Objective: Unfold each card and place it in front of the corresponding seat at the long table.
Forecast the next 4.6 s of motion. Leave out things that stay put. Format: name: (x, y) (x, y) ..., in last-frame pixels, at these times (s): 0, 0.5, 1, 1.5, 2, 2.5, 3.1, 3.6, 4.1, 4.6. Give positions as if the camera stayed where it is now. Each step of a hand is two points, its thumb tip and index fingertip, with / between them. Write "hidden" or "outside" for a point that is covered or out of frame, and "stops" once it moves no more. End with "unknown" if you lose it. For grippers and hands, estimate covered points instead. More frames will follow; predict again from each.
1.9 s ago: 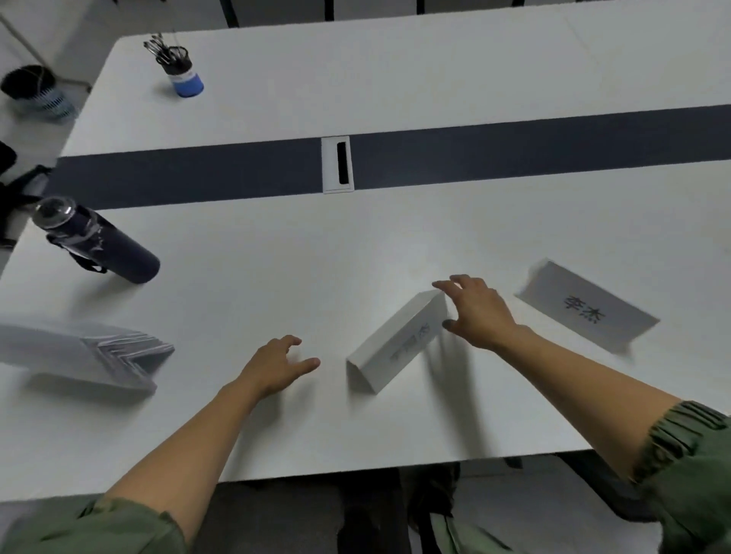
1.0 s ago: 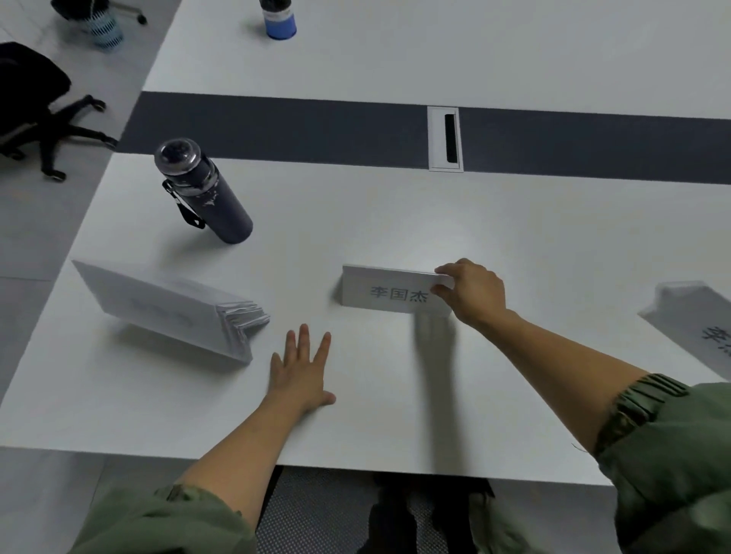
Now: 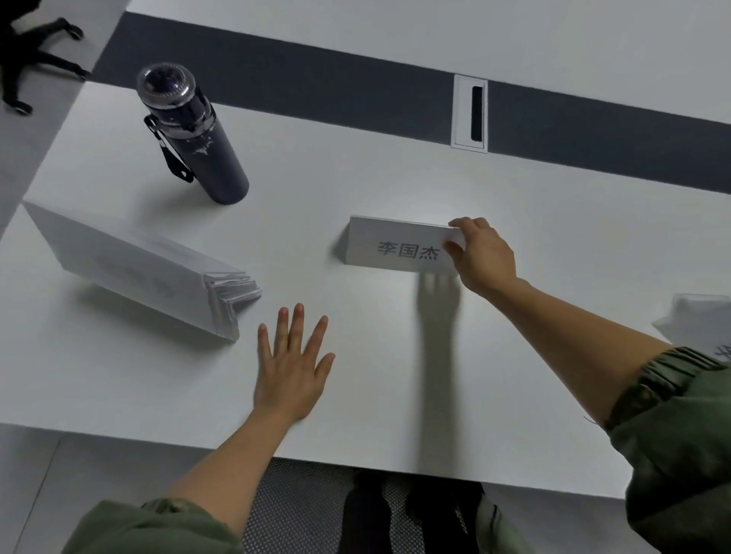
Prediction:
white name card 李杰: (699, 326) (699, 326) (699, 326) (699, 326) outside outside outside stops
left hand: (328, 354)/(316, 319) (327, 351)/(316, 314) (585, 347)/(572, 331) outside outside outside (704, 374)/(677, 361) (508, 543)/(482, 504) outside outside
right hand: (449, 240)/(454, 223) (489, 255)/(498, 229) outside outside outside outside outside (689, 415)/(668, 416) (373, 481)/(374, 458) (127, 306)/(176, 244)

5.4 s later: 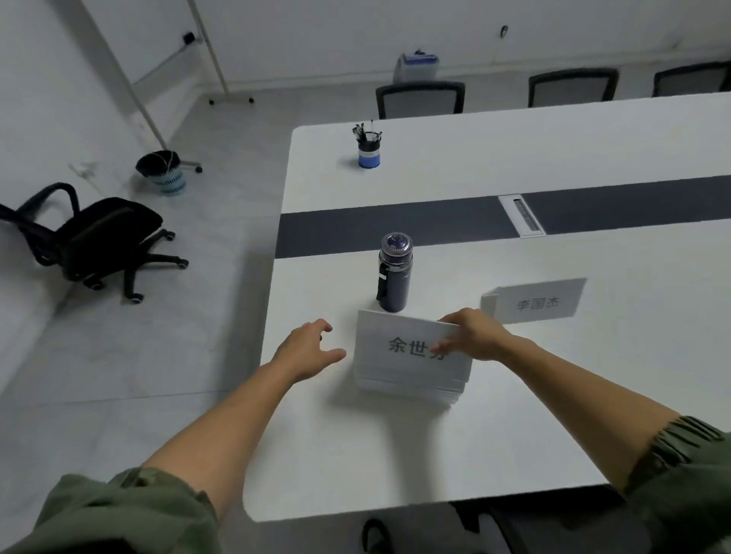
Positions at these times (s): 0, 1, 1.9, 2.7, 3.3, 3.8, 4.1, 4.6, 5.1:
white name card 余世芬: (413, 351) (522, 391) outside outside outside outside outside outside outside
white name card 左铉封: hidden (411, 357) (686, 507) outside outside outside outside outside outside
left hand: (345, 350)/(330, 326) (408, 357)/(405, 338) (687, 523)/(658, 487) outside outside outside outside outside outside
right hand: (429, 349)/(434, 340) (535, 404)/(543, 411) outside outside outside outside outside outside outside

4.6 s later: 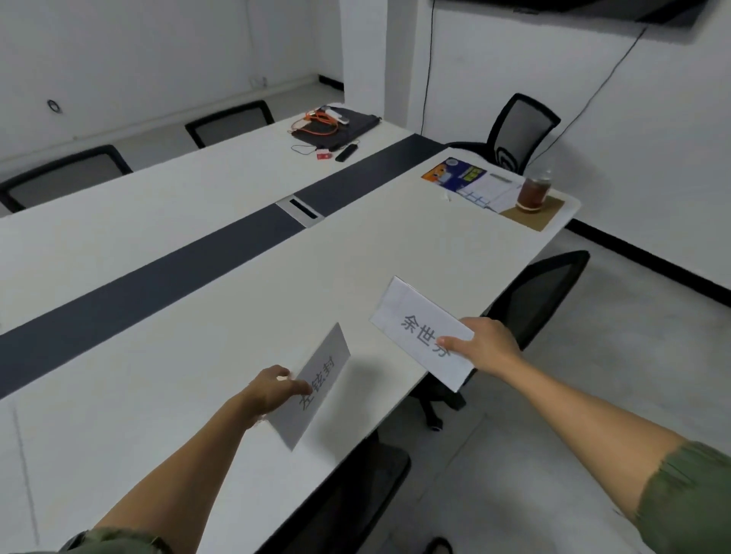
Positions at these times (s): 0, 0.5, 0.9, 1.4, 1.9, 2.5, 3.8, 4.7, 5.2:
white name card 余世芬: (424, 334) (397, 291) (376, 278) stops
white name card 左铉封: (311, 385) (314, 342) (308, 315) (311, 316) (311, 320) (253, 363) (192, 385) (199, 377) (199, 377)
left hand: (308, 394)/(293, 382) (317, 342)/(293, 343) (309, 325)/(290, 322) (311, 324)/(286, 326) (260, 394)/(231, 398) (174, 496)/(155, 490) (165, 499)/(146, 487) (313, 333)/(308, 330) (395, 284)/(381, 277)
right hand: (438, 339)/(449, 342) (405, 288)/(413, 286) (387, 273)/(391, 267) (389, 273)/(388, 260) (322, 297)/(305, 279) (258, 343)/(256, 337) (192, 365)/(182, 362) (407, 270)/(409, 276) (504, 248)/(500, 249)

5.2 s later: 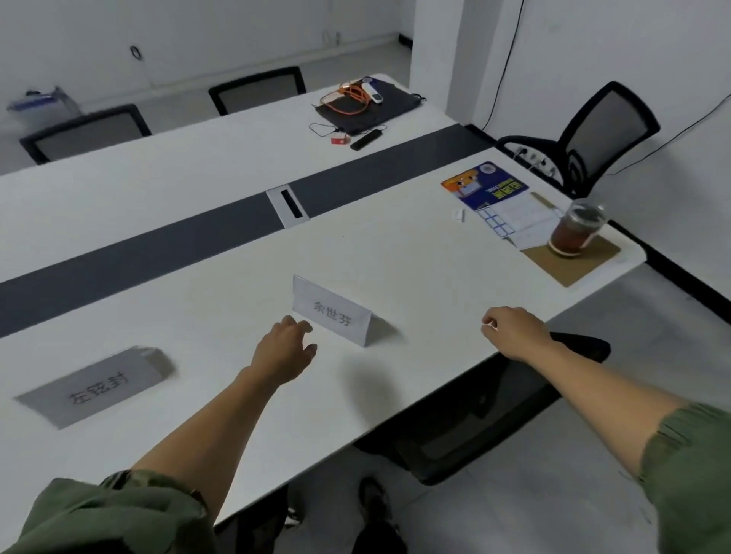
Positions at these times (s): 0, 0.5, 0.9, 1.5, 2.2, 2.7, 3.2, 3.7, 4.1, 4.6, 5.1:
white name card 余世芬: (332, 311) (345, 313) (378, 294) (407, 266) (394, 259) stops
left hand: (315, 343)/(308, 325) (327, 287)/(324, 270) (362, 273)/(349, 274) (393, 253)/(379, 261) (378, 251)/(359, 250) (305, 346)/(299, 359) outside unknown
right hand: (485, 323)/(485, 319) (485, 299)/(487, 291) (475, 289)/(479, 275) (476, 285)/(476, 273) (477, 283)/(476, 270) (406, 295)/(403, 296) outside outside unknown

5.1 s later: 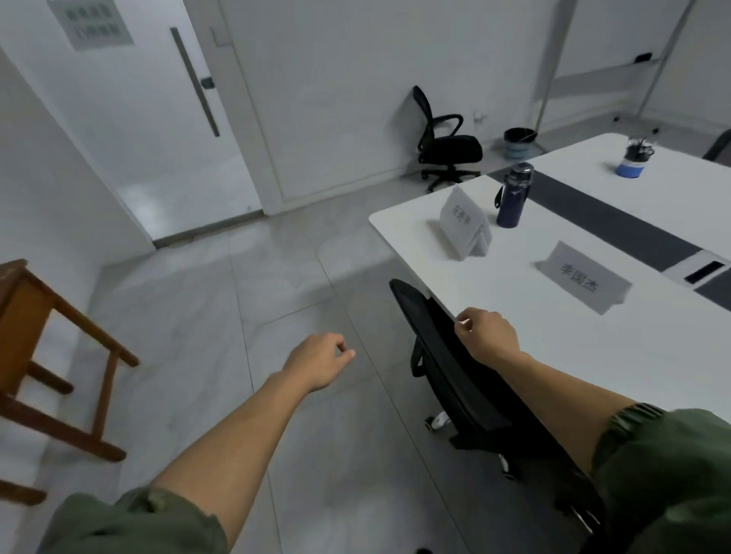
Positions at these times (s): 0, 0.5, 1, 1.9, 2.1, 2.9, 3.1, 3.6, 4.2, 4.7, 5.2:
white name card 左亮平: (463, 220) (463, 220) (463, 220) (474, 216) (489, 212) (484, 261) (477, 252) (367, 340) outside hidden hidden
white name card 左铉封: hidden hidden hidden (450, 171) (450, 171) (458, 175) (453, 157) (393, 204) (480, 463) hidden hidden
left hand: (353, 351)/(344, 356) (338, 244)/(333, 250) (393, 204)/(389, 209) (456, 180)/(460, 183) (461, 190)/(477, 194) (462, 189)/(475, 202) (463, 176)/(476, 190) (412, 234)/(426, 253) (501, 521)/(510, 538) unknown
right hand: (459, 324)/(457, 323) (422, 243)/(432, 241) (462, 192)/(481, 191) (474, 201)/(482, 206) (487, 194)/(493, 207) (475, 246)/(476, 257) (461, 242)/(463, 249) (348, 323)/(354, 333) outside unknown

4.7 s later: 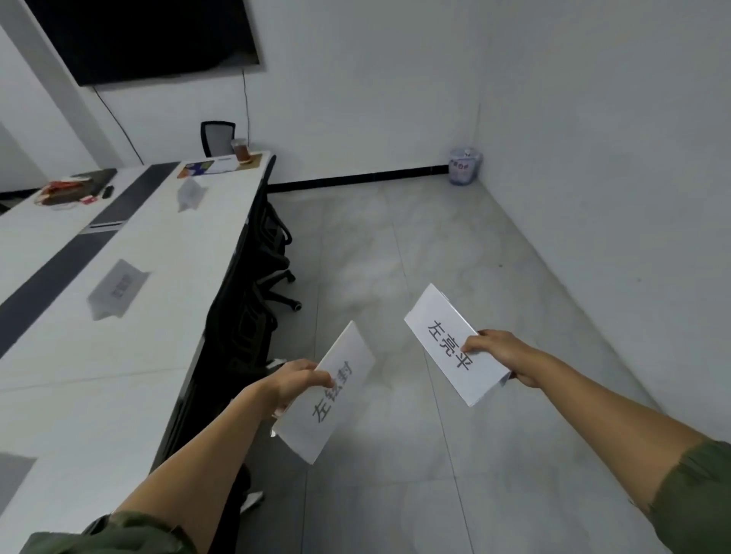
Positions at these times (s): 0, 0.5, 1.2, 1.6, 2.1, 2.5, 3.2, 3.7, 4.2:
white name card 左亮平: (456, 344) (418, 234) (404, 156) (379, 139) (351, 117) (320, 106) (247, 107) (211, 116) (186, 132)
white name card 左铉封: (326, 392) (335, 244) (351, 154) (338, 139) (320, 108) (301, 100) (242, 106) (221, 112) (205, 122)
left hand: (333, 382)/(330, 382) (341, 254)/(336, 256) (352, 167)/(348, 172) (338, 152)/(335, 156) (322, 118)/(319, 126) (301, 112)/(299, 114) (241, 116)/(241, 119) (219, 118)/(219, 125) (203, 126)/(204, 135)
right hand: (467, 352)/(463, 353) (424, 230)/(423, 233) (407, 151)/(407, 154) (381, 134)/(381, 137) (353, 111)/(353, 113) (322, 101)/(322, 104) (249, 104)/(248, 107) (213, 113)/(211, 116) (188, 128)/(187, 132)

